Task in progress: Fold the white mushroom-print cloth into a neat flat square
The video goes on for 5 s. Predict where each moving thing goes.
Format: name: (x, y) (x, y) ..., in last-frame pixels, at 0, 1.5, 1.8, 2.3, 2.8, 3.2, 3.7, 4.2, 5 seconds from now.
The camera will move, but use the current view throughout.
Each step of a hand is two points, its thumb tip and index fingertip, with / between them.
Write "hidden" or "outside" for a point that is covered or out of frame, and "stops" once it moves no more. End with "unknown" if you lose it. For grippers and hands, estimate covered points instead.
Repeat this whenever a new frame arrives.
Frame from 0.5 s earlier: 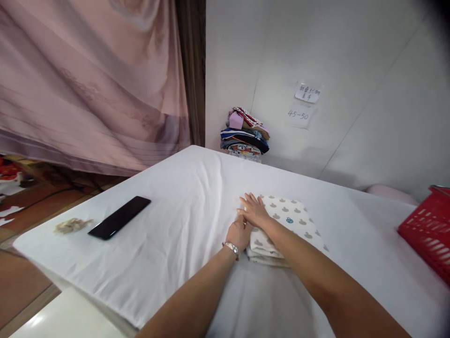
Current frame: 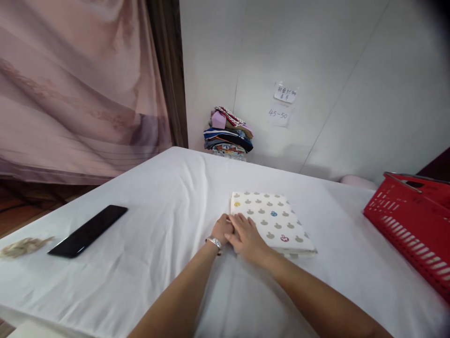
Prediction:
left hand: (231, 223)/(233, 222) (234, 225)/(244, 217) (234, 225)/(244, 217) (234, 225)/(244, 218) (235, 223)/(243, 217) (236, 221)/(243, 215) (235, 221)/(243, 215) (240, 222)/(246, 218) (265, 241)/(266, 236)
right hand: (227, 234)/(228, 215) (250, 204)/(253, 194) (256, 201)/(259, 192) (280, 204)/(282, 198) (300, 218)/(299, 214) (313, 254)/(310, 232) (306, 248)/(305, 231) (307, 247)/(306, 230) (305, 245)/(306, 226)

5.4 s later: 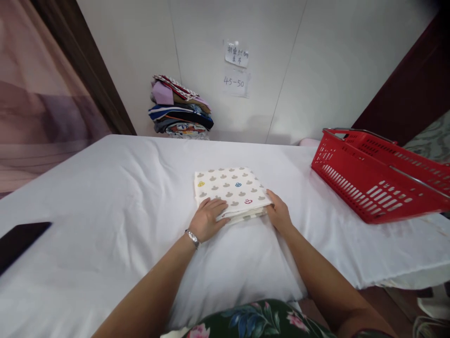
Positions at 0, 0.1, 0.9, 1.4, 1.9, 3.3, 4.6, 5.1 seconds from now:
left hand: (228, 219)/(230, 206) (227, 217)/(229, 207) (220, 215)/(228, 207) (216, 213)/(229, 205) (217, 211)/(228, 203) (223, 214)/(233, 212) (229, 212)/(230, 213) (226, 212)/(231, 212)
right hand: (270, 204)/(266, 190) (269, 205)/(266, 190) (269, 208)/(259, 197) (260, 207)/(252, 201) (259, 205)/(252, 201) (256, 208)/(248, 204) (254, 211)/(249, 208) (256, 208)/(251, 208)

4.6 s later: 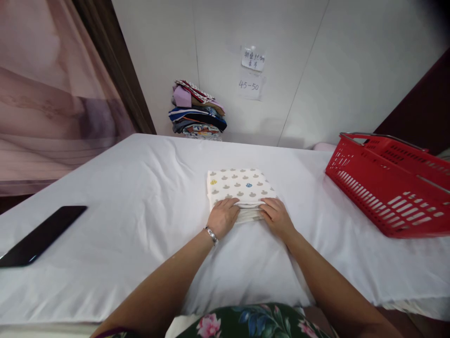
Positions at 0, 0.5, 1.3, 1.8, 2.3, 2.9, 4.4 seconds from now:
left hand: (239, 210)/(239, 212) (236, 210)/(241, 210) (252, 209)/(252, 211) (254, 211)/(253, 211) (252, 208)/(251, 211) (250, 207)/(253, 209) (243, 205)/(248, 201)

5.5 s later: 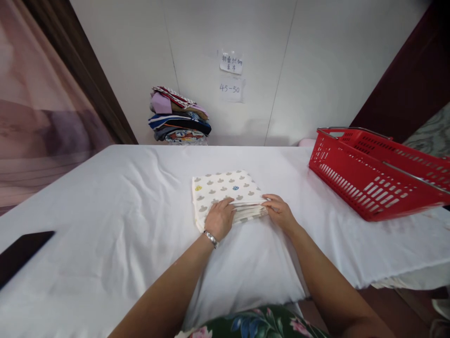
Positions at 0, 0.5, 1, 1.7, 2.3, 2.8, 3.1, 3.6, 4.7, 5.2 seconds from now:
left hand: (234, 210)/(235, 210) (235, 211)/(236, 210) (222, 203)/(220, 196) (231, 204)/(228, 196) (238, 195)/(235, 185) (238, 194)/(235, 183) (237, 193)/(235, 182) (234, 192)/(232, 182) (232, 193)/(229, 183) (229, 192)/(228, 182)
right hand: (268, 207)/(261, 206) (265, 207)/(260, 206) (265, 209)/(259, 207) (266, 211)/(261, 210) (260, 210)/(256, 213) (246, 209)/(246, 216) (245, 208)/(245, 215) (228, 214)/(231, 220) (217, 219)/(219, 224) (214, 230)/(213, 230)

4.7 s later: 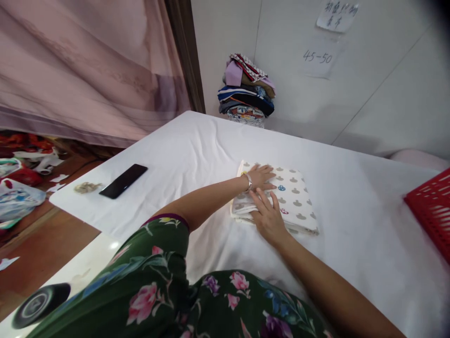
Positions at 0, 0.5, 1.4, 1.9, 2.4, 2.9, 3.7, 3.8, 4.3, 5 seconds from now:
left hand: (275, 189)/(276, 177) (273, 187)/(275, 176) (293, 222)/(309, 217) (311, 220)/(316, 220) (311, 223)/(315, 218) (307, 224)/(316, 215) (292, 196)/(292, 183) (292, 195)/(292, 182) (289, 196)/(289, 184) (276, 188)/(272, 176)
right hand: (253, 211)/(253, 216) (247, 219)/(245, 218) (314, 231)/(315, 215) (318, 231)/(320, 214) (312, 230)/(318, 214) (311, 228)/(317, 209) (315, 230)/(321, 209) (313, 229)/(321, 208) (312, 232)/(309, 210) (284, 186)/(289, 176)

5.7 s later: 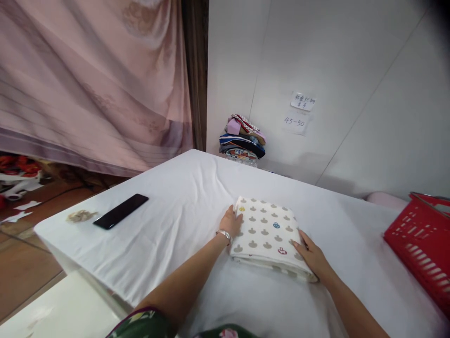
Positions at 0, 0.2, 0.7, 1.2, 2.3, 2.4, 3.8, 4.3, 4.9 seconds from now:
white mushroom-print cloth: (268, 234) (268, 234) (281, 237) (284, 234) (281, 234) (281, 234) (284, 234) (306, 247) (268, 247)
left hand: (240, 215)/(235, 205) (242, 218)/(234, 207) (252, 228)/(247, 219) (246, 211)/(249, 209) (273, 234)/(273, 222) (273, 233)/(273, 222) (256, 222)/(244, 209) (260, 238)/(269, 228) (237, 251)/(244, 251)
right hand: (295, 240)/(298, 230) (298, 240)/(303, 230) (289, 229)/(287, 218) (260, 263)/(260, 242) (296, 247)/(299, 235) (298, 247)/(301, 234) (301, 207)/(298, 206) (338, 224)/(322, 203) (311, 269)/(304, 255)

